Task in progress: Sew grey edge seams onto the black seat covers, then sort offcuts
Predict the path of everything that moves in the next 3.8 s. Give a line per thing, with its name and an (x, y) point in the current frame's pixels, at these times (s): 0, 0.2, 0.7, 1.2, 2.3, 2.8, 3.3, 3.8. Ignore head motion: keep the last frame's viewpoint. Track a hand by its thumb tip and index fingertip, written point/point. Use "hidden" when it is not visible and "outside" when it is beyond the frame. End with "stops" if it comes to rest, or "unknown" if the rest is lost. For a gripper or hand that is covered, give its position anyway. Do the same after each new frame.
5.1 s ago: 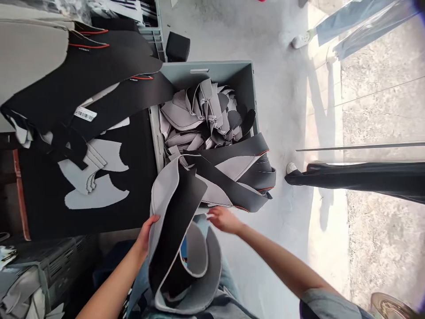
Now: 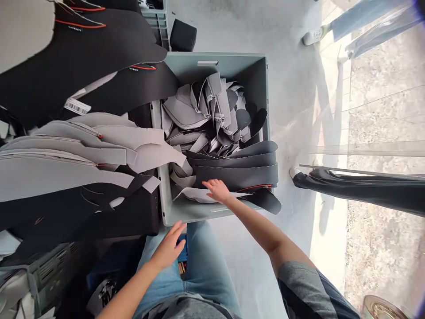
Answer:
bundle of grey and black seat cover panels: (232, 171) (232, 171) (221, 192) (226, 176) (236, 212) (235, 255) outside (46, 195)
left hand: (180, 240)/(184, 225) (181, 250)/(183, 236) (179, 244)/(181, 234) (165, 248)/(166, 240) (178, 247)/(176, 232) unknown
right hand: (208, 194)/(204, 181) (215, 173)/(217, 154) (211, 206)/(210, 199) (212, 187)/(211, 175) (241, 230)/(247, 230) outside outside (176, 210)/(171, 203)

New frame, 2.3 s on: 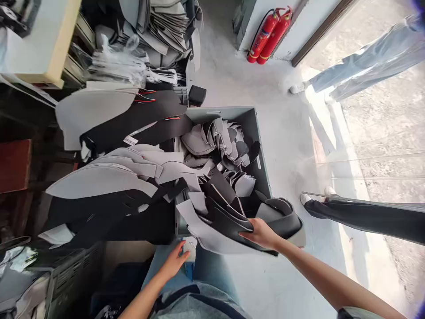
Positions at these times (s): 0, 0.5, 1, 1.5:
bundle of grey and black seat cover panels: (239, 223) (230, 233) (71, 192) (108, 193)
right hand: (241, 233)/(246, 234) (221, 308)/(232, 286) (32, 256)/(58, 235) (188, 217)/(185, 212)

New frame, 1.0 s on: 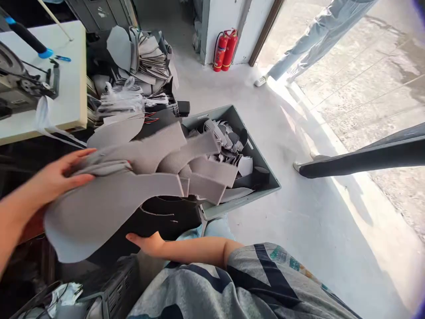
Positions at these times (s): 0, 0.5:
bundle of grey and black seat cover panels: (129, 195) (145, 199)
left hand: (104, 173)/(95, 155) (155, 204)/(146, 191)
right hand: (125, 237)/(130, 227) (211, 202)/(207, 200)

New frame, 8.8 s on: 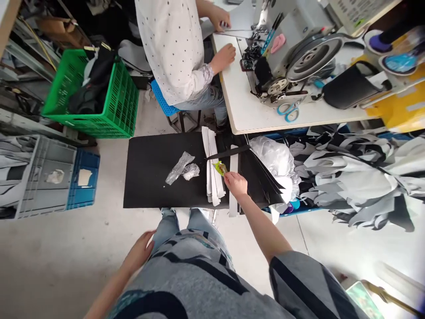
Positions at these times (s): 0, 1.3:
small yellow-green snack packet: (220, 167) (120, 244)
right hand: (226, 177)/(224, 178) (124, 238)/(125, 238)

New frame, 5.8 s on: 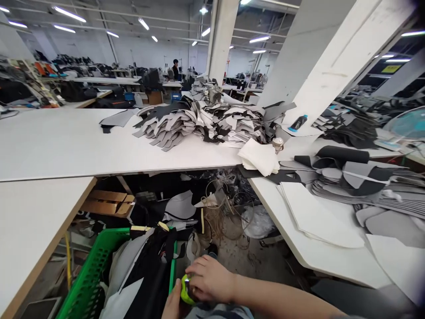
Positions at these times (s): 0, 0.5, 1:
small yellow-green snack packet: (187, 289) (201, 238) (211, 203)
right hand: (194, 293)/(192, 284) (291, 183)/(266, 196) unknown

